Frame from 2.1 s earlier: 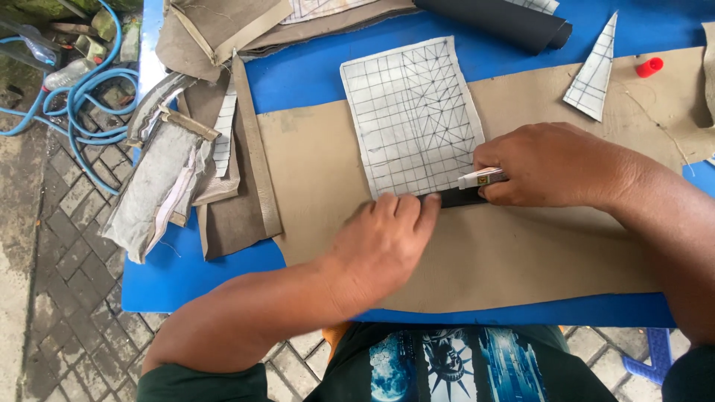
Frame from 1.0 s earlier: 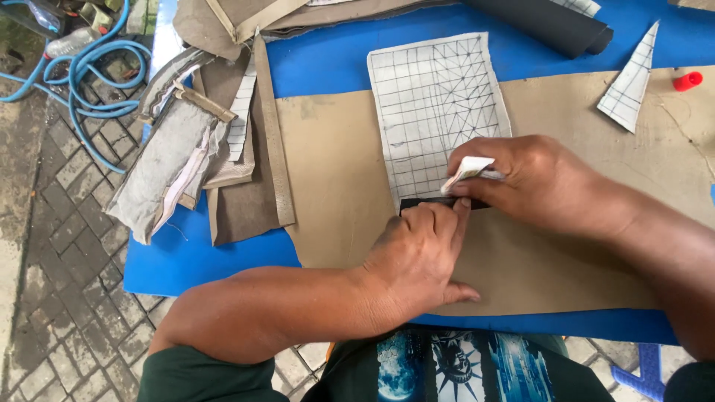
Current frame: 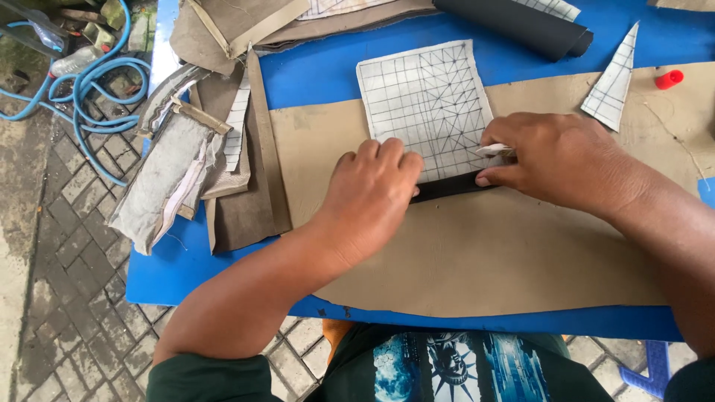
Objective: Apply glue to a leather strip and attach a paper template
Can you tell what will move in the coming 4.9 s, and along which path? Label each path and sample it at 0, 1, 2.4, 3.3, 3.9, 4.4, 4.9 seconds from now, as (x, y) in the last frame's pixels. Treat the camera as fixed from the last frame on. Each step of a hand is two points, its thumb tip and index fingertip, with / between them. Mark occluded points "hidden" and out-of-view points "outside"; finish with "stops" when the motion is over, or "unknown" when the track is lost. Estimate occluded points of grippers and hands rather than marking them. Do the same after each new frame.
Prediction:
black leather sheet with white grid backing: (428, 121) (425, 120) (424, 109) (432, 140) (431, 144) (432, 144) (435, 139)
small white glue tube: (495, 151) (444, 162) (492, 127) (445, 167) (454, 146) (463, 154) (510, 161)
left hand: (405, 179)/(403, 175) (477, 290)/(460, 200) (416, 158)/(421, 164) (470, 274)/(442, 191) (473, 273)/(443, 192) (476, 275)/(447, 194) (433, 191)/(445, 185)
right hand: (484, 180)/(492, 143) (435, 173)/(426, 155) (481, 148)/(495, 125) (458, 163)/(451, 155) (445, 162)/(437, 142) (461, 172)/(450, 156) (503, 177)/(484, 165)

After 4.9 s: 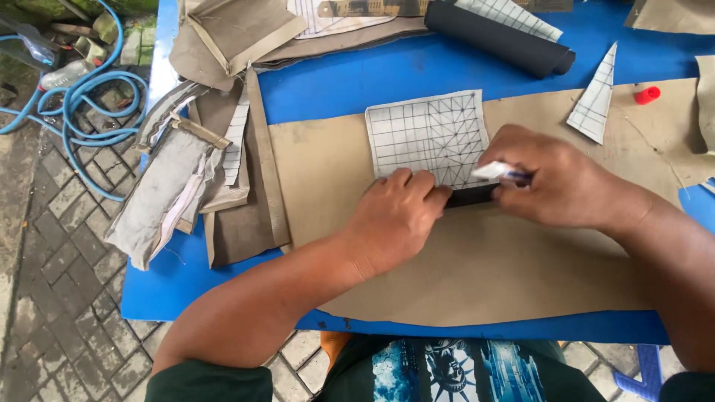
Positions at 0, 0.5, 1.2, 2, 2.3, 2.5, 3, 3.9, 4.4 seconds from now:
black leather sheet with white grid backing: (430, 151) (429, 145) (432, 162) (424, 164) (435, 160) (431, 155) (431, 145) (439, 178) (422, 186)
small white glue tube: (502, 172) (490, 170) (491, 156) (435, 154) (512, 135) (497, 173) (491, 153) (490, 135) (413, 163)
left hand: (430, 201)/(440, 195) (450, 225)/(430, 195) (469, 283)/(438, 198) (474, 281)/(430, 206) (452, 241)/(441, 194) (417, 196)/(436, 190) (395, 177)/(413, 182) (466, 280)/(444, 202) (470, 282)/(438, 201)
right hand: (496, 187)/(478, 175) (477, 180)/(479, 160) (496, 169)/(482, 160) (429, 165)/(426, 160) (511, 155)/(499, 147) (485, 207)/(476, 183) (476, 172)/(471, 147) (485, 159)/(474, 140) (401, 177)/(407, 149)

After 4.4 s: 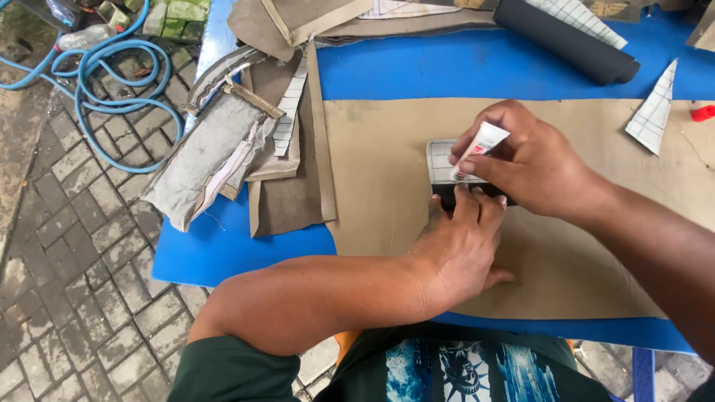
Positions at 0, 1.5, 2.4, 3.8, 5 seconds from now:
black leather sheet with white grid backing: (475, 176) (499, 158) (457, 165) (494, 163) (508, 137)
small white glue tube: (478, 150) (548, 146) (450, 133) (537, 143) (568, 108)
left hand: (513, 277)/(493, 192) (482, 168)/(499, 160) (517, 251)/(477, 183) (471, 156)/(463, 152) (491, 170)/(493, 123)
right hand: (463, 163)/(473, 136) (527, 152)/(537, 143) (442, 140)/(444, 130) (513, 159)/(508, 155) (531, 132)/(531, 109)

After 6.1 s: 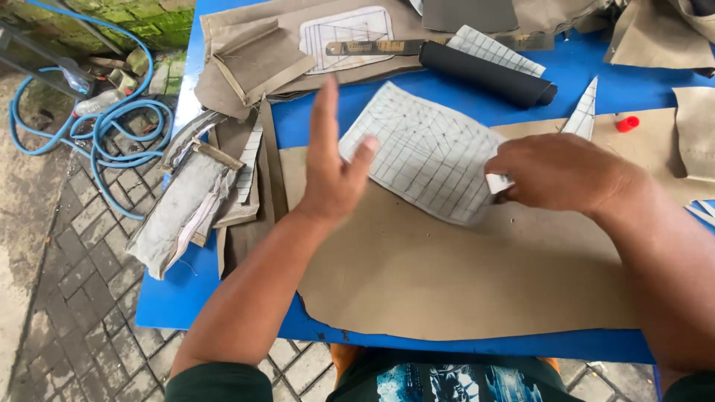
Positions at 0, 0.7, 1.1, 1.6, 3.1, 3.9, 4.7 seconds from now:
small white glue tube: (499, 182) (463, 236) (417, 202) (396, 224) (464, 190) (460, 166) (404, 183)
left hand: (371, 136)/(330, 81) (371, 232)/(388, 241) (368, 225)/(382, 214) (373, 230)/(381, 212) (389, 204)/(392, 189) (450, 286)/(430, 206) (459, 300)/(432, 209)
right hand: (500, 200)/(493, 191) (468, 252)/(472, 245) (410, 218)/(391, 198) (392, 232)/(380, 218) (472, 201)/(467, 198) (451, 184)/(447, 181) (403, 190)/(389, 179)

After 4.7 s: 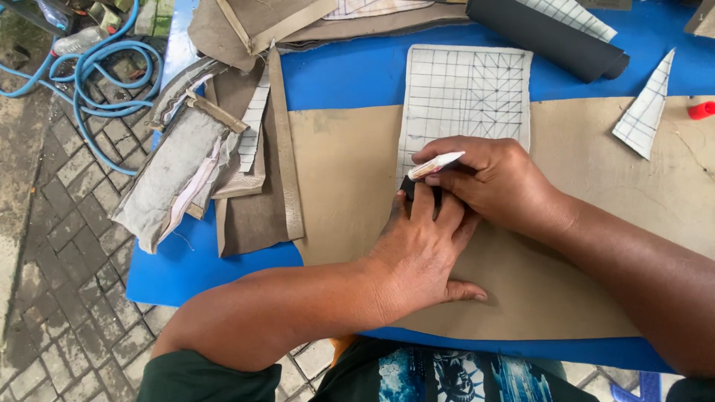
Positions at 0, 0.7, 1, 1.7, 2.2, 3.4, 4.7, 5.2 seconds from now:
black leather sheet with white grid backing: (465, 123) (467, 128) (465, 123) (465, 119) (462, 135) (465, 139) (468, 132) (471, 145)
small white glue tube: (436, 165) (498, 187) (514, 179) (496, 168) (513, 184) (531, 146) (516, 172) (495, 135)
left hand: (486, 298)/(466, 197) (480, 270)/(479, 196) (427, 212)/(449, 178) (412, 165)/(424, 171) (477, 231)/(484, 198) (483, 286)/(483, 206) (413, 172)/(423, 185) (482, 267)/(467, 183)
right hand: (434, 174)/(418, 160) (505, 202)/(505, 204) (513, 195)/(498, 185) (508, 178)/(488, 154) (519, 196)/(508, 196) (528, 155)/(509, 161) (522, 183)/(509, 174) (483, 154)/(478, 134)

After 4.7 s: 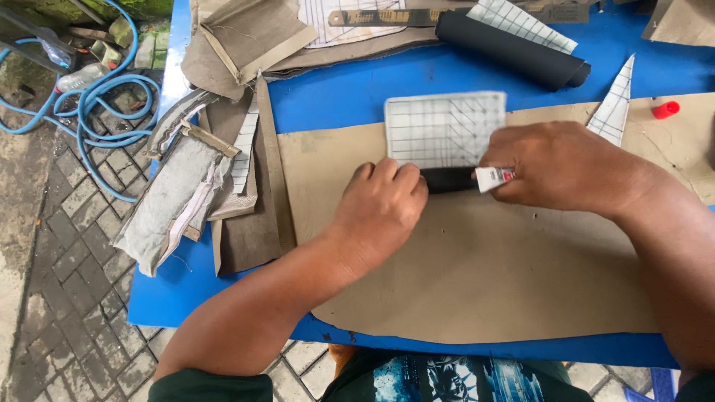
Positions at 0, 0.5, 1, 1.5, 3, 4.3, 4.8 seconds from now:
black leather sheet with white grid backing: (446, 143) (449, 155) (447, 148) (453, 152) (452, 138) (451, 152) (440, 163)
small white glue tube: (495, 178) (469, 145) (416, 164) (511, 145) (505, 122) (510, 124) (457, 134)
left hand: (396, 183)/(407, 195) (468, 271)/(448, 191) (467, 270)/(444, 193) (461, 253)/(451, 190) (419, 161)/(418, 181) (429, 187)/(421, 184) (458, 262)/(445, 186)
right hand: (502, 188)/(489, 180) (460, 163)/(453, 145) (423, 169)/(408, 153) (515, 143)/(506, 158) (490, 153)/(495, 142) (487, 148)/(504, 124) (449, 136)/(443, 118)

